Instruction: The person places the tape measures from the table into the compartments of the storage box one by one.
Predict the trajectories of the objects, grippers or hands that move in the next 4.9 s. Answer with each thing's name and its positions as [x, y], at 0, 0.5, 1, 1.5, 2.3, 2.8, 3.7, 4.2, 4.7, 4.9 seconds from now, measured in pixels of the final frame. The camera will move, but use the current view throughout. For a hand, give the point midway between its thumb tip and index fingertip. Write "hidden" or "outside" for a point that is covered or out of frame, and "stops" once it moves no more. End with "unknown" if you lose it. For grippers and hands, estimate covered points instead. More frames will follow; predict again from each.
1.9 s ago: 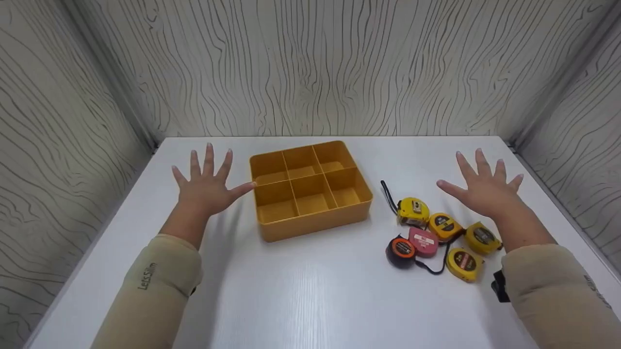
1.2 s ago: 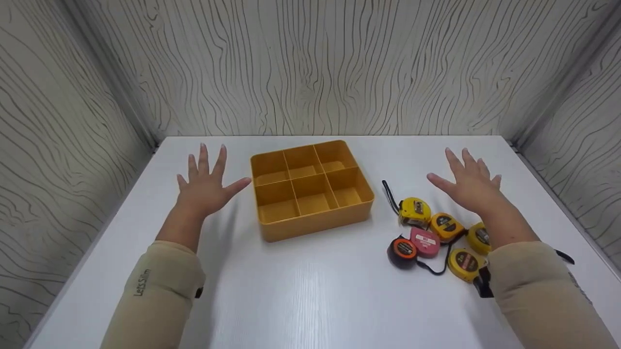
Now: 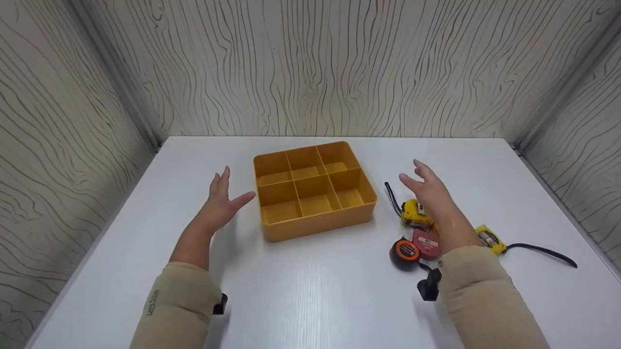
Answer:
yellow six-compartment storage box: [313, 188] [313, 188] [313, 188] [313, 188] [314, 189] [313, 193] [310, 204] stops
left hand: [249, 187] [260, 198] [271, 203] [273, 207] [275, 208] [273, 211] [266, 220] [265, 214] stops
right hand: [414, 174] [388, 188] [377, 194] [376, 198] [376, 202] [374, 204] [371, 206] [370, 209] stops

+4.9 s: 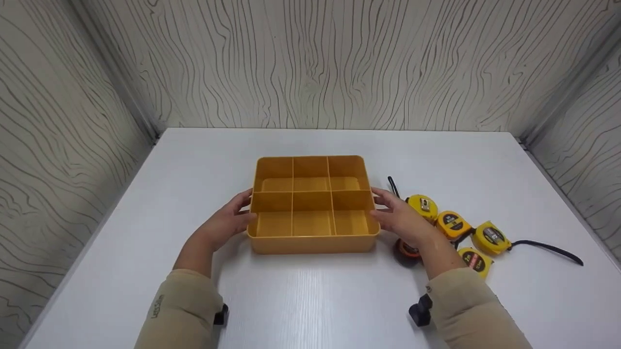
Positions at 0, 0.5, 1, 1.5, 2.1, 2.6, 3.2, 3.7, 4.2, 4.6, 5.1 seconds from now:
black and orange tape measure: [407, 252] [407, 252] [407, 252] [407, 252] [407, 252] [407, 252] [400, 245] [392, 243] stops
right hand: [374, 208] [375, 208] [384, 203] [406, 207] [420, 226] [419, 248] [409, 249] [400, 248] [394, 245] stops

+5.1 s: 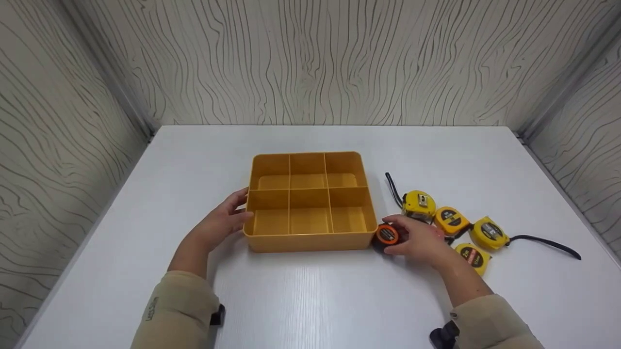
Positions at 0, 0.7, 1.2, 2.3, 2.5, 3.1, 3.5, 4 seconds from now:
black and orange tape measure: [386, 238] [387, 236] [392, 228] [401, 191] [400, 181] [393, 155] [380, 144] [365, 134]
right hand: [389, 243] [391, 242] [396, 235] [407, 200] [406, 189] [399, 163] [385, 151] [370, 142]

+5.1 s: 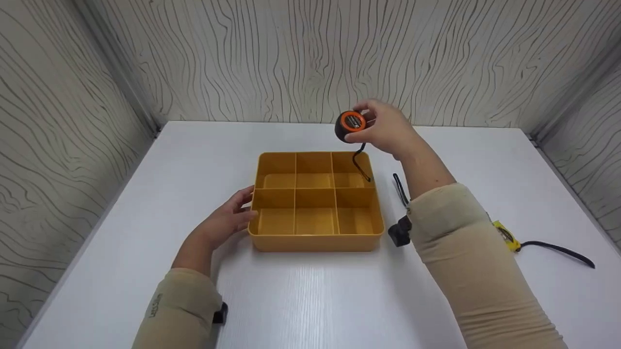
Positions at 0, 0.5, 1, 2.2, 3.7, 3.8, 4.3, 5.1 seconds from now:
black and orange tape measure: [350, 125] [355, 138] [359, 149] [354, 174] [347, 175] [347, 175] [346, 180] [351, 181]
right hand: [357, 133] [361, 146] [365, 157] [360, 182] [353, 184] [352, 184] [353, 184] [352, 175]

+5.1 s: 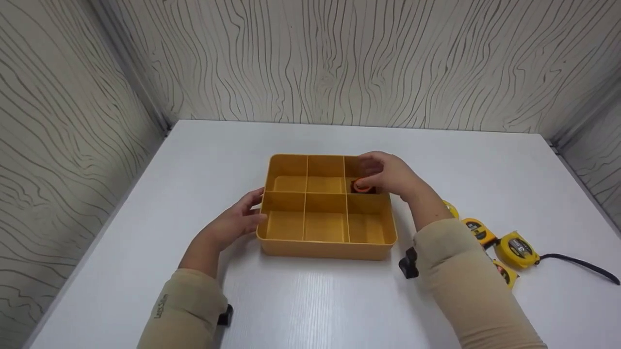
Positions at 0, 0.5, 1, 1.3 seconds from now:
right hand: [364, 179] [386, 169] [424, 173] [441, 180]

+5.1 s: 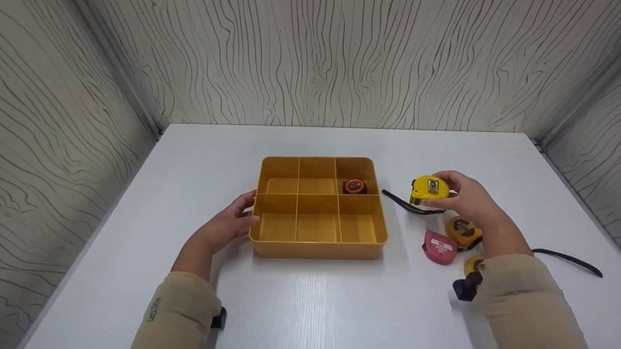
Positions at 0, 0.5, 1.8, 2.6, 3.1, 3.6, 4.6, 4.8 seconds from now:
yellow tape measure with metal clip: [430, 191] [429, 171] [416, 135] [379, 130] [369, 132] [367, 149] [370, 182] [369, 187]
right hand: [436, 197] [435, 177] [424, 141] [385, 137] [376, 141] [374, 155] [376, 189] [375, 195]

